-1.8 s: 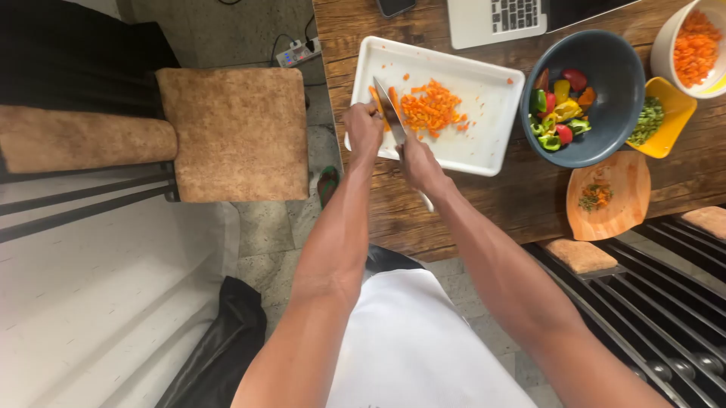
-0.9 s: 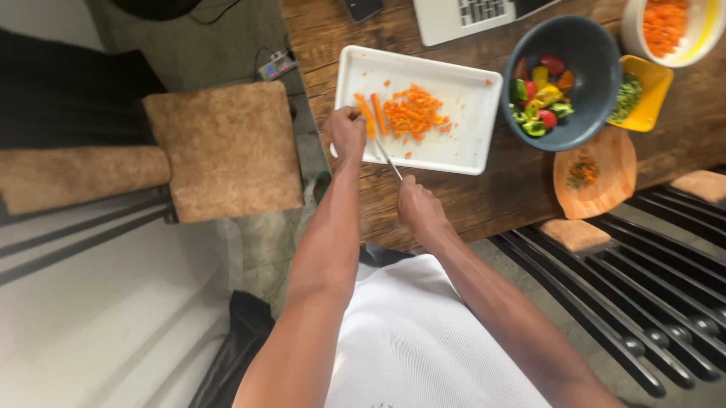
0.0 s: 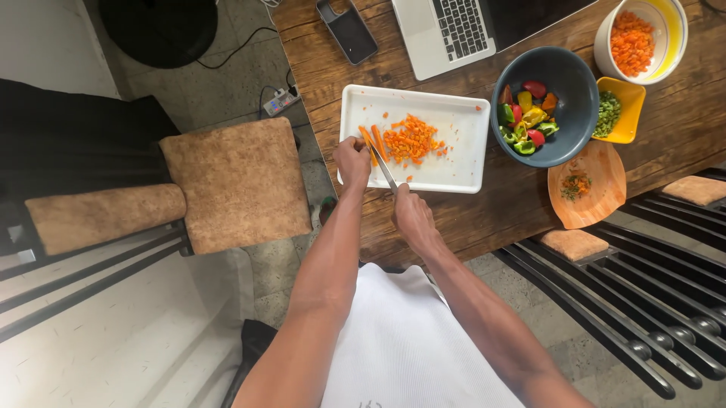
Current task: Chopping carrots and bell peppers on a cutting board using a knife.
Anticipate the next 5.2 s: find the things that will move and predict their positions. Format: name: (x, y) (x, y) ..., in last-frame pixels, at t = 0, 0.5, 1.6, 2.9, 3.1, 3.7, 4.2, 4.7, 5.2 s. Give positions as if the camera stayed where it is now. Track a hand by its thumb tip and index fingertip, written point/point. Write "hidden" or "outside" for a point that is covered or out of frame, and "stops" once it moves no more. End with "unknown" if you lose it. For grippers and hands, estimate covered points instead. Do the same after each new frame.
steel kitchen knife: (389, 178) (399, 193) (396, 180) (400, 178) (393, 182) (402, 178) (390, 174) (403, 181) (390, 173)
left hand: (365, 148)/(363, 145) (363, 146)/(362, 143) (379, 145)/(366, 141) (375, 151)/(379, 148) (374, 153)/(378, 151) (378, 155)/(378, 147) (369, 158)/(374, 151) (373, 154)/(371, 153) (373, 159)/(371, 158)
right hand: (400, 204)/(405, 200) (417, 222)/(420, 219) (399, 202)/(405, 205) (402, 201)/(408, 206) (397, 203)/(404, 208) (413, 207)/(415, 201) (394, 198)/(399, 200) (417, 203)/(418, 205) (398, 193)/(400, 196)

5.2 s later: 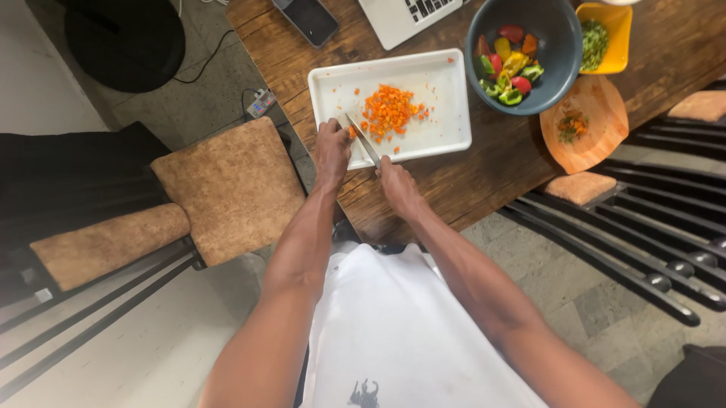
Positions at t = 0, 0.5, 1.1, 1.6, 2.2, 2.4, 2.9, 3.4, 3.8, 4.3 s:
steel kitchen knife: (371, 151) (380, 158) (367, 152) (376, 161) (369, 162) (370, 163) (365, 156) (379, 161) stops
left hand: (351, 140)/(348, 140) (358, 144)/(351, 135) (346, 143)/(352, 139) (344, 143)/(347, 142) (347, 144)/(348, 141) (346, 146)/(348, 142) (345, 145)/(347, 141) (350, 144)/(349, 139) (346, 151)/(347, 148) (342, 155)/(344, 149)
right hand: (383, 170)/(386, 172) (395, 181)/(397, 184) (380, 174)/(384, 171) (392, 185)/(395, 184) (387, 183)/(388, 179) (387, 187)/(388, 183) (385, 178)/(385, 174) (401, 180)/(401, 177) (399, 184)/(401, 183) (404, 184)/(404, 183)

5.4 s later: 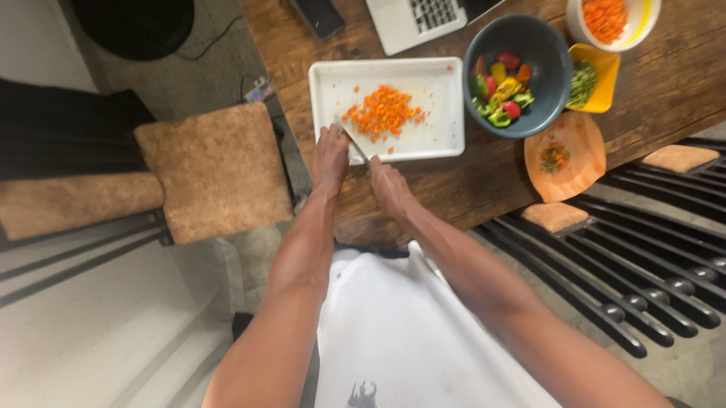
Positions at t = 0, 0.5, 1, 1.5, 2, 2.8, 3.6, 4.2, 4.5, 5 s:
steel kitchen knife: (361, 151) (378, 156) (364, 158) (391, 158) (370, 160) (383, 166) (369, 159) (378, 165) (366, 158) (370, 158)
left hand: (340, 147)/(348, 137) (345, 143)/(345, 143) (343, 143)/(349, 137) (349, 144)/(348, 138) (345, 143)/(346, 140) (341, 141)/(344, 136) (351, 136)/(349, 136) stops
right hand: (375, 172)/(378, 173) (395, 181)/(398, 187) (380, 184)/(382, 183) (411, 179)/(412, 178) (390, 186)/(391, 185) (398, 189)/(402, 188) (386, 183)/(388, 184) (384, 183)/(392, 187) (375, 180)/(383, 183) (377, 179)/(387, 183)

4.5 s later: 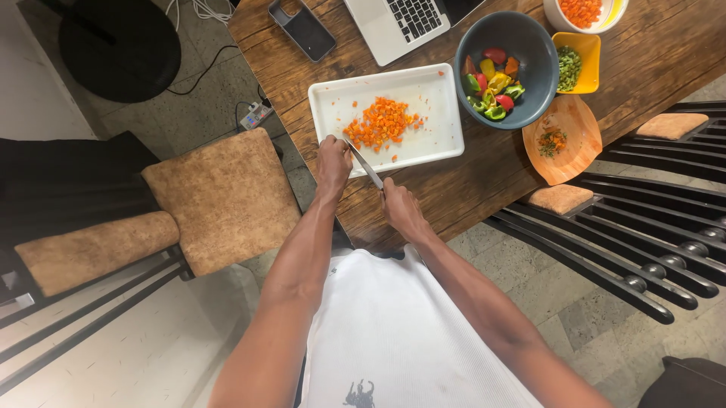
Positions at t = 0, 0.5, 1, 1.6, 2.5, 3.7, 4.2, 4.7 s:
steel kitchen knife: (370, 171) (373, 170) (370, 167) (390, 171) (382, 180) (365, 153) (385, 165) (406, 159)
left hand: (349, 151)/(347, 149) (352, 150)/(349, 147) (350, 151)/(350, 148) (355, 153)/(350, 142) (355, 136)/(356, 129) (331, 127)/(332, 120) (334, 124)/(333, 117) (339, 123)/(336, 117)
right hand: (381, 191)/(390, 192) (383, 190)/(393, 192) (384, 188)/(388, 190) (402, 193)/(411, 195) (393, 196)/(400, 200) (372, 167)/(378, 170) (403, 179)/(403, 179) (415, 165)/(422, 168)

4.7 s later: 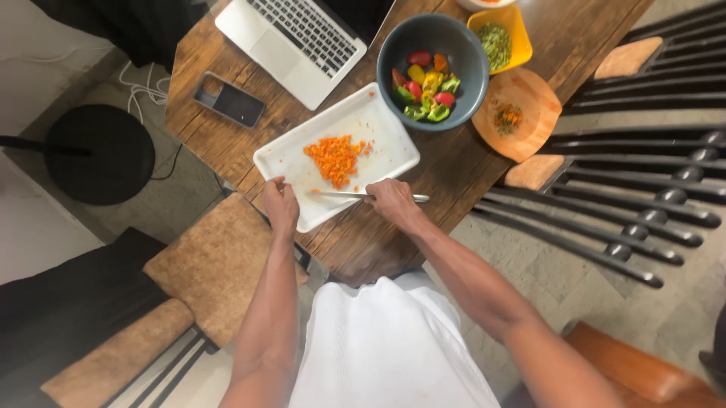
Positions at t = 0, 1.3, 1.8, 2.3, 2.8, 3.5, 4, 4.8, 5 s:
steel kitchen knife: (356, 196) (376, 137) (371, 139) (390, 160) (353, 173) (373, 158) (368, 148) (387, 131) (398, 124)
pile of diced carrots: (335, 159) (335, 159) (335, 159) (335, 159) (344, 151) (337, 144) (321, 150) (358, 111) (398, 53)
red bell pepper piece: (420, 59) (420, 59) (381, 88) (336, 122) (317, 190) (310, 181) (305, 174) stops
left hand: (286, 185)/(282, 179) (440, 47)/(448, 26) (437, 21)/(440, 18) (347, 109)/(338, 101) (315, 187)/(307, 184) (337, 159)/(306, 131) (343, 146)/(340, 128) (377, 61)/(381, 69) outside/(436, 2)
right hand: (367, 199)/(374, 199) (410, 145)/(409, 139) (414, 150)/(416, 148) (405, 164)/(407, 163) (373, 184)/(371, 179) (383, 183)/(385, 177) (381, 166)/(383, 163) (401, 145)/(395, 136) (400, 133)/(396, 125)

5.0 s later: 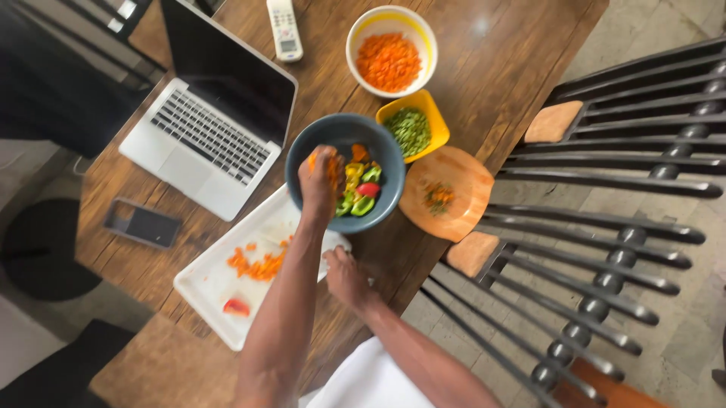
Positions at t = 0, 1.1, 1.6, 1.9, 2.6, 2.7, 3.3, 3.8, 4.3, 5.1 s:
steel kitchen knife: (327, 257) (373, 170) (287, 234) (291, 242) (325, 204) (349, 184) (468, 37) (459, 26) (452, 106) (400, 278)
handful of diced carrots: (260, 265) (260, 265) (293, 252) (301, 249) (301, 217) (324, 179) (394, 81) (352, 111) (350, 149) hidden
white yellow-striped bowl of carrots: (391, 52) (391, 52) (391, 52) (391, 52) (391, 52) (391, 52) (409, 55) (404, 54) (379, 129) (341, 289)
left hand: (327, 149)/(333, 157) (347, 94)/(354, 110) (288, 261)/(236, 251) (291, 265)/(274, 248) (289, 201)/(296, 215) (317, 159)/(324, 173) (394, 59)/(400, 63) (355, 85)/(359, 89) (337, 140)/(349, 153) (286, 283)/(244, 261)
right hand: (330, 267)/(325, 258) (380, 177)/(380, 174) (304, 261)/(303, 243) (304, 272)/(304, 257) (329, 236)/(334, 235) (347, 218)/(350, 218) (444, 66)/(457, 66) (439, 60)/(442, 51) (417, 150)/(423, 143) (370, 312)/(382, 296)

